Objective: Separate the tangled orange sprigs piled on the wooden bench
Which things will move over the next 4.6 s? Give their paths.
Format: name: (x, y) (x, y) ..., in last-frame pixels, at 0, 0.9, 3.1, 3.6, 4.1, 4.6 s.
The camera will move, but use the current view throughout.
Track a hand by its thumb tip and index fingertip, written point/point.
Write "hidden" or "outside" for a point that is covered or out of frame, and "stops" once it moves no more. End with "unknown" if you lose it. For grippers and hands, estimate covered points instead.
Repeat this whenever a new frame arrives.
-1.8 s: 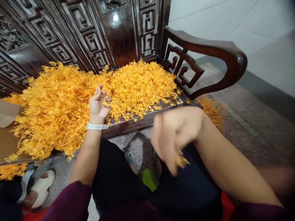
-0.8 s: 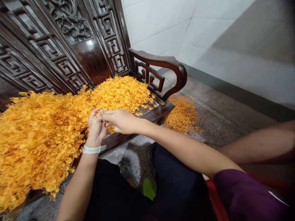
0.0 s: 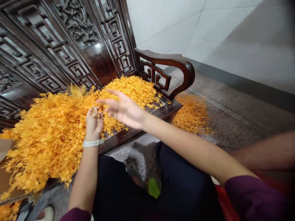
thin orange plastic sprig: (98, 113) (109, 112) (95, 117) (105, 120) (100, 121) (98, 124)
left hand: (98, 108)/(95, 108) (108, 110)/(104, 102) (89, 110)/(92, 111) (91, 110)/(94, 112) (84, 110)/(87, 110) (84, 112)/(86, 113)
right hand: (110, 108)/(113, 105) (112, 114)/(116, 119) (105, 102)/(106, 115) (109, 130)/(112, 127) (108, 125)/(110, 122) (108, 129)/(108, 128)

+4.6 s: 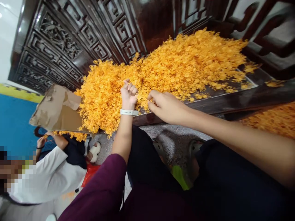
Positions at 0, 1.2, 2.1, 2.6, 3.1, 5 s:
thin orange plastic sprig: (137, 96) (132, 93) (144, 105) (138, 101) hidden (134, 83)
left hand: (125, 81)/(127, 81) (127, 84)/(128, 85) (134, 88)/(132, 86) (129, 80)/(126, 84) unknown
right hand: (150, 103)/(149, 103) (168, 75)/(158, 104) (155, 116)/(157, 121) unknown

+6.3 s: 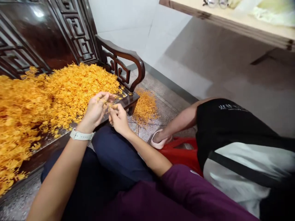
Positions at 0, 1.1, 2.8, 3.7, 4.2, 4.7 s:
thin orange plastic sprig: (108, 104) (127, 131) hidden hidden hidden hidden
branched orange plastic sprig: hidden hidden (71, 146) (105, 153) (132, 132) (150, 118)
left hand: (110, 94)/(110, 97) (48, 112)/(49, 112) (26, 112)/(32, 115) (34, 111)/(38, 115) (72, 141)/(74, 142) (119, 144)/(120, 146)
right hand: (108, 108)/(111, 108) (123, 122)/(123, 122) (63, 147)/(60, 153) (106, 162)/(102, 163) unknown

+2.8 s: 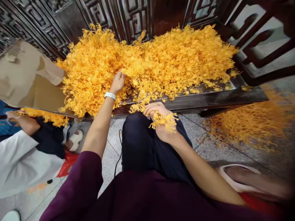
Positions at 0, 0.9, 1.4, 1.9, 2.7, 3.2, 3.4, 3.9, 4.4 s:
branched orange plastic sprig: (157, 115) (209, 155) (277, 160) outside (230, 90) (176, 92) (175, 97) (175, 96) hidden
left hand: (127, 69)/(127, 73) (131, 71)/(131, 75) (147, 109)/(145, 110) (178, 136)/(177, 139) (209, 93)/(193, 103) (150, 102)/(158, 103) (149, 106)/(155, 109) (145, 105)/(146, 111) unknown
right hand: (151, 113)/(146, 116) (211, 169)/(194, 159) unknown

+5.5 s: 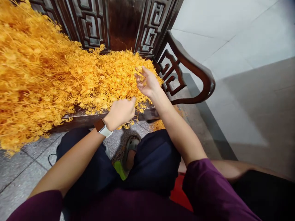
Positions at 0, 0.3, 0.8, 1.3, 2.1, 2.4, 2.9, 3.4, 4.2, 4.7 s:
branched orange plastic sprig: (136, 110) (133, 109) (135, 112) (137, 113) (137, 102) (143, 96) (143, 105) (133, 101) (137, 100) (142, 105)
left hand: (132, 106)/(131, 103) (131, 104)/(131, 102) (132, 107)/(132, 105) (134, 111)/(135, 108) (138, 90)/(134, 83) (143, 96)/(139, 102) (138, 89)/(136, 95) (130, 81)/(127, 88) (139, 95)/(134, 101) (129, 92)/(129, 97)
right hand: (140, 60)/(137, 68) (136, 68)/(137, 74) (139, 68)/(141, 74) unknown

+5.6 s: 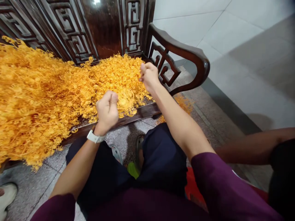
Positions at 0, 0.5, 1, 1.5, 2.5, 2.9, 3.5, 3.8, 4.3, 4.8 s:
branched orange plastic sprig: (126, 101) (127, 103) (124, 94) (136, 91) (126, 104) (120, 102) (126, 99) (128, 98) (121, 105) (113, 107)
left hand: (116, 93)/(115, 104) (112, 88)/(112, 98) (112, 91)/(112, 98) (127, 106)/(129, 108) (121, 108)/(122, 111) (106, 91)/(111, 96) (117, 93)/(120, 96) (118, 93)/(121, 94) (113, 88)/(114, 96) (110, 92)/(108, 93)
right hand: (137, 60)/(140, 71) (131, 74)/(131, 77) (133, 71)/(137, 73) (139, 65)/(143, 68) (135, 72)/(135, 69) (127, 78)/(125, 83) (129, 74)/(133, 74) (124, 78)/(129, 79) (116, 83)/(120, 85) (110, 109)/(108, 92)

